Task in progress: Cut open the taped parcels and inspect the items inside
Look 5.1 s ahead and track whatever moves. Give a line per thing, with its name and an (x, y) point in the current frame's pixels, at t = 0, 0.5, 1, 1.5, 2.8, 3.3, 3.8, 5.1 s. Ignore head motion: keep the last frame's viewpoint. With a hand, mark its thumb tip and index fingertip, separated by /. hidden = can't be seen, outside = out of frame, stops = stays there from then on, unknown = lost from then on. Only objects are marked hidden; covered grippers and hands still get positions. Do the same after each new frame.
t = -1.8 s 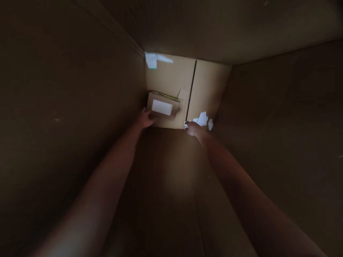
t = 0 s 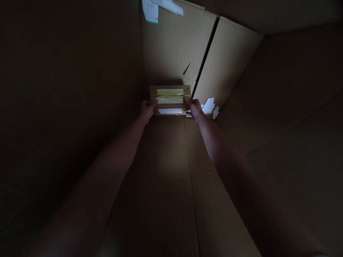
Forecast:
small taped cardboard parcel: (170, 100) (180, 106) (210, 169) hidden hidden outside outside outside
left hand: (155, 100)/(153, 103) (164, 114)/(159, 104) (180, 191)/(163, 156) unknown
right hand: (185, 98)/(188, 101) (195, 115)/(200, 103) (240, 197)/(256, 157) unknown

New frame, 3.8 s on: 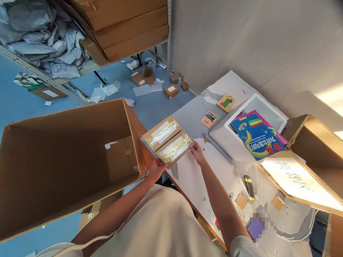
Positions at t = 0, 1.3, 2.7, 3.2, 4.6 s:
small taped cardboard parcel: (175, 149) (181, 155) (210, 179) (207, 179) (212, 180)
left hand: (169, 163)/(163, 161) (173, 179)/(172, 163) (197, 173)/(195, 169) (193, 173)/(193, 168) (200, 167)/(196, 169)
right hand: (190, 145)/(192, 139) (199, 154)/(198, 149) (220, 200)/(219, 195) (222, 200)/(215, 195) (231, 198)/(223, 195)

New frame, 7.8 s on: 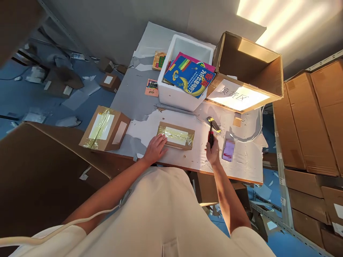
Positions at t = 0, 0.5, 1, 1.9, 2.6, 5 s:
small taped cardboard parcel: (176, 136) (174, 137) (175, 137) (174, 136) (182, 143) (185, 137)
red and black utility knife: (211, 136) (174, 135) (175, 135) (169, 135) (187, 144) hidden
left hand: (167, 148)/(167, 139) (165, 149)/(170, 143) (163, 147)/(170, 144) (162, 148)/(170, 144) (169, 152)/(176, 149) (183, 146)/(182, 125)
right hand: (205, 143)/(206, 136) (180, 143)/(167, 134) (181, 143)/(169, 135) (177, 142)/(164, 134) (189, 150)/(181, 143) unknown

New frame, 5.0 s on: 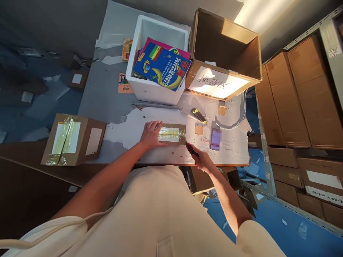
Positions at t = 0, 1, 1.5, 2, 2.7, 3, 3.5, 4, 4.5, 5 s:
small taped cardboard parcel: (168, 134) (165, 137) (165, 137) (154, 136) (156, 135) (156, 135) (156, 134) (155, 137) (160, 139) (159, 140)
red and black utility knife: hidden (181, 137) (180, 155) (181, 132) (183, 144) (183, 142) (186, 150) (178, 142) (182, 137) (180, 147)
left hand: (167, 144)/(163, 122) (154, 144)/(153, 135) (159, 122)/(159, 118) (141, 140)/(131, 129) (157, 147)/(153, 125) (157, 146)/(153, 125) (158, 146)/(152, 125) (142, 148)/(138, 137) (142, 136)/(144, 141) (144, 151)/(144, 144)

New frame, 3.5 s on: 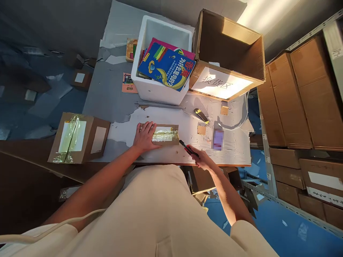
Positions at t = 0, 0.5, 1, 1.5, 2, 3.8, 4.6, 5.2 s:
red and black utility knife: (189, 151) (182, 142) (186, 138) (183, 147) (187, 129) (195, 143) (192, 145) (192, 144)
left hand: (162, 146)/(157, 124) (147, 148)/(142, 136) (147, 136)/(148, 140) (148, 151)/(148, 144) (155, 143)/(152, 136) (162, 148)/(159, 129) (162, 146)/(158, 123) (163, 146)/(159, 124)
right hand: (192, 156)/(189, 146) (178, 147)/(181, 143) (182, 140)/(184, 142) (179, 153)/(182, 149) (184, 133)/(186, 135) (199, 148)/(197, 138) (194, 149)/(194, 138) (193, 148)/(189, 137)

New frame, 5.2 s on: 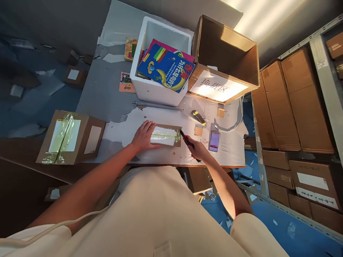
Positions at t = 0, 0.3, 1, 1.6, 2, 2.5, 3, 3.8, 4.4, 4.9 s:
red and black utility knife: (189, 144) (187, 144) (184, 143) (183, 142) (184, 146) (188, 144) (184, 142) (192, 145) (186, 136) (184, 133)
left hand: (160, 146)/(157, 123) (160, 146)/(157, 124) (160, 145)/(156, 124) (160, 145)/(156, 123) (161, 146)/(157, 124) (162, 145)/(156, 123) (161, 143)/(155, 123) (161, 144)/(154, 121) (145, 131)/(144, 131) (152, 145)/(149, 142)
right hand: (190, 148)/(186, 137) (189, 151)/(186, 139) (186, 155)/(186, 142) (187, 155)/(186, 141) (186, 155)/(185, 143) (191, 151)/(189, 139) (188, 151)/(187, 139) (190, 149)/(195, 139) (181, 135)/(184, 136) (179, 135)/(182, 135)

